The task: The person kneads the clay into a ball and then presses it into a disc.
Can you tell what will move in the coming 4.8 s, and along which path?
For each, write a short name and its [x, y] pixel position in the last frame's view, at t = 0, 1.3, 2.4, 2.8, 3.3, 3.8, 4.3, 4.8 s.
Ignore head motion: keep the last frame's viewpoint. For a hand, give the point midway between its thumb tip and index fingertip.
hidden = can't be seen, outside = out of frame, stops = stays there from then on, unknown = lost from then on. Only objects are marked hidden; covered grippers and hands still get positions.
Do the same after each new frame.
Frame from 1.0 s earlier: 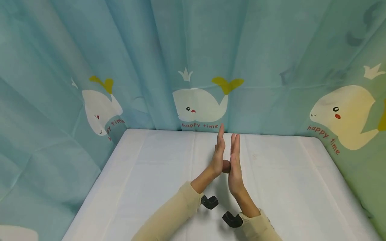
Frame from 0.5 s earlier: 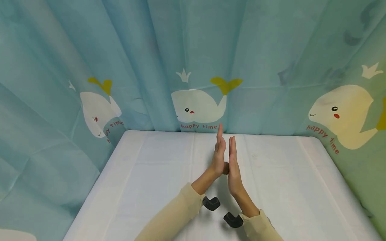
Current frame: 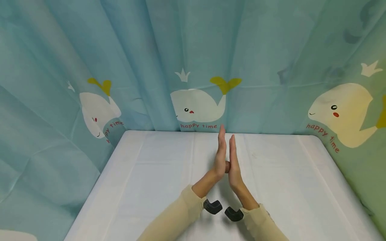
brown clay ball: [227, 167] [228, 168] [225, 167] [233, 165] [232, 169] [230, 166] [234, 163] [241, 160]
left hand: [222, 132] [223, 135] [220, 132] [226, 140] [225, 141] [224, 138] [224, 138] [217, 142]
right hand: [236, 142] [234, 144] [232, 148] [240, 135] [238, 144] [241, 142] [244, 137] [248, 135]

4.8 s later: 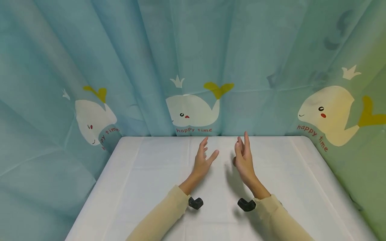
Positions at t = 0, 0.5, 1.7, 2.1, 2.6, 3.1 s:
left hand: [212, 144] [203, 145] [188, 144] [186, 144] stops

